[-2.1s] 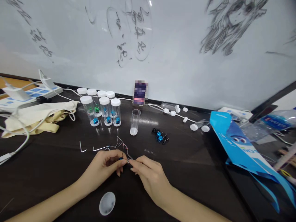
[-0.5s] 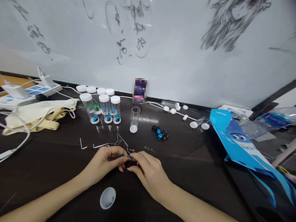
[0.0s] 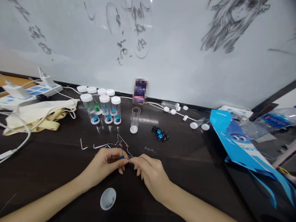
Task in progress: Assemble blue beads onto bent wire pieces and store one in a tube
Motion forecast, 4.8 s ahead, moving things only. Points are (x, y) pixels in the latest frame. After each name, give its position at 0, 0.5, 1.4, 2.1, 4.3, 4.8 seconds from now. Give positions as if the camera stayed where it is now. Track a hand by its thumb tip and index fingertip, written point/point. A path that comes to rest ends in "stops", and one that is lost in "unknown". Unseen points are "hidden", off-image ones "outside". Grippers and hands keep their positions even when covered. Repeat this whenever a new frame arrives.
silver hex key: (129, 161) (130, 161) (129, 157) (131, 161) (123, 178) (122, 177)
left hand: (130, 160)/(129, 164) (130, 159)/(128, 163) (128, 155)/(128, 159) (129, 165)/(130, 162) outside unknown
right hand: (140, 163)/(129, 164) (136, 162)/(131, 162) (136, 164)/(130, 155) (138, 160)/(140, 172) (129, 175)/(134, 183) (129, 176)/(135, 183)

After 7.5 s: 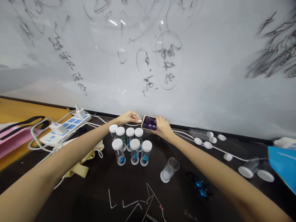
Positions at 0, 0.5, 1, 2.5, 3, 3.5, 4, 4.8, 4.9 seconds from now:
white charging cable: (62, 181) (62, 180) (63, 178) hidden hidden hidden (52, 188) stops
right hand: (152, 129)/(154, 117) (151, 130)/(153, 119) (152, 130)/(152, 119) (158, 130)/(154, 117) (161, 132)/(164, 119) (165, 129)/(164, 117) (180, 128)/(184, 116) outside outside

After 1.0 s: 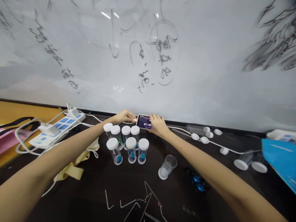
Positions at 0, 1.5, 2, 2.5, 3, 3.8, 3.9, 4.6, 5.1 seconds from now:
smartphone: (146, 122) (151, 121) stops
white charging cable: (55, 182) hidden hidden hidden (45, 191) stops
right hand: (149, 128)/(149, 116) (155, 127)/(150, 114) (159, 129)/(161, 116) (162, 125)/(161, 114) (177, 124)/(181, 112) outside outside outside outside

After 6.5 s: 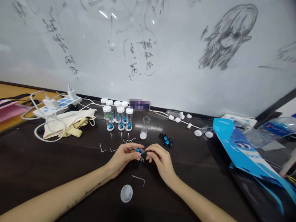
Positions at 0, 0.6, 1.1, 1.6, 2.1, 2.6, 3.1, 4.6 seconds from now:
right hand: (151, 148)/(148, 150) (147, 147)/(146, 143) (144, 154)/(145, 151) (145, 154)/(144, 150) (144, 155)/(144, 152) (143, 154)/(146, 150) (145, 151)/(148, 152) (145, 149)/(146, 160)

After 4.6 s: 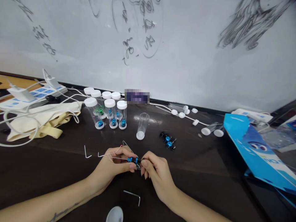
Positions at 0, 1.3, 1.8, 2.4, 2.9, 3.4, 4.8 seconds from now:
right hand: (141, 158)/(142, 171) (141, 161)/(143, 177) (141, 161)/(142, 169) (141, 161)/(143, 174) (141, 163)/(139, 164) (143, 161)/(145, 177) (140, 162)/(140, 167)

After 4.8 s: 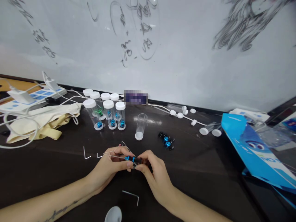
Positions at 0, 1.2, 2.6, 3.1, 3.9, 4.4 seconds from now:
right hand: (138, 162)/(138, 167) (141, 161)/(142, 175) (137, 161)/(139, 171) (138, 163)/(139, 166) (139, 161)/(139, 167) (138, 161)/(140, 171)

